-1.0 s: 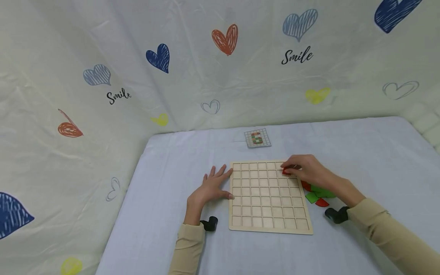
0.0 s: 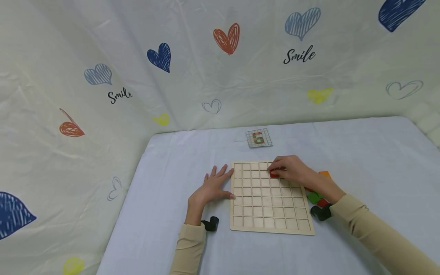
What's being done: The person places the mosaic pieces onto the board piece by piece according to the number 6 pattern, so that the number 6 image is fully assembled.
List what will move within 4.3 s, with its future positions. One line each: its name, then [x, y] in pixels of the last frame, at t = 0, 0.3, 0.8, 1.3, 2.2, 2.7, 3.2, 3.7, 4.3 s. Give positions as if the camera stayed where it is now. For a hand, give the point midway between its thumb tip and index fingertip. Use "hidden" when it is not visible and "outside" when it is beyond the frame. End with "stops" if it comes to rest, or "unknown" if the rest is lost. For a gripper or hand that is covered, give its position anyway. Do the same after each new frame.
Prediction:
orange square tile: [324, 174] [324, 174] [324, 174] hidden hidden [325, 174] [324, 173] [316, 171] [304, 172]
right hand: [276, 173] [276, 173] [280, 173] [296, 173] [322, 175] [328, 177] [327, 176] [322, 174] [311, 173]

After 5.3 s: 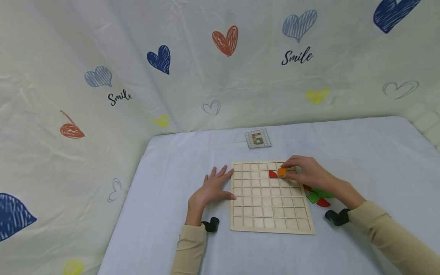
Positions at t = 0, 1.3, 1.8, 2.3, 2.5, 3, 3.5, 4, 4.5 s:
orange square tile: [282, 173] [264, 174] stops
red quarter-circle tile: [306, 182] [306, 182] [306, 182] [306, 182] [306, 182] [306, 182] [306, 180] [306, 180] [300, 175]
right hand: [289, 173] [270, 176] [281, 170] [299, 171] [305, 173] [311, 184] [310, 182] [309, 182] [302, 178]

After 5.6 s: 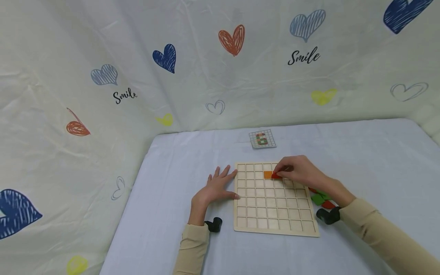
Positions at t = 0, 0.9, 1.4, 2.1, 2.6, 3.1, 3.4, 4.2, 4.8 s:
red quarter-circle tile: [278, 175] [259, 175] stops
right hand: [283, 174] [264, 175] [263, 175] [272, 173] [290, 177] [309, 182] [315, 184] stops

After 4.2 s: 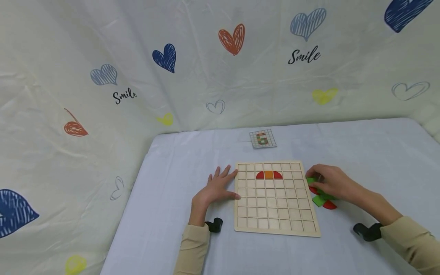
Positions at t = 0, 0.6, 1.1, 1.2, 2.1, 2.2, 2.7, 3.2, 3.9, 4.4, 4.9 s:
green square tile: [311, 181] [309, 181] [301, 179] [299, 179] [281, 180] [279, 180] [267, 181] [261, 182] stops
right hand: [315, 183] [315, 181] [306, 181] [305, 181] [287, 182] [284, 182] [273, 182] [267, 184] [273, 184] [293, 184] [307, 189]

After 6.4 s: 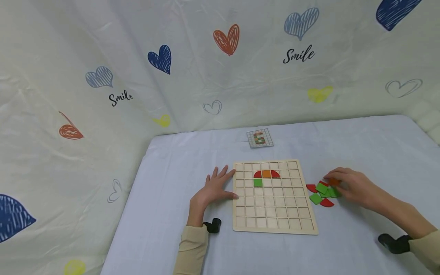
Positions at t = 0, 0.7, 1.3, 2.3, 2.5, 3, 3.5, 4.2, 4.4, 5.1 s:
orange square tile: [333, 182] [334, 180] [330, 181] [302, 178] [297, 179] [285, 183] [272, 188] [261, 191] stops
right hand: [335, 185] [338, 183] [334, 183] [308, 181] [303, 181] [291, 186] [278, 190] [267, 194] [265, 194] [272, 192]

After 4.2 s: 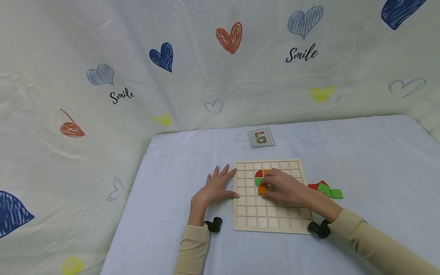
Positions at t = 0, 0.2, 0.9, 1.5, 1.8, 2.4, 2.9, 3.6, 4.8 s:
green square tile: [324, 189] [324, 189] [324, 189] [324, 189] [324, 189] [324, 189] [324, 187] [327, 185] [303, 184]
right hand: [268, 194] [266, 194] [273, 192] [296, 190] [311, 189] [325, 190] [326, 190] [329, 187] [310, 187]

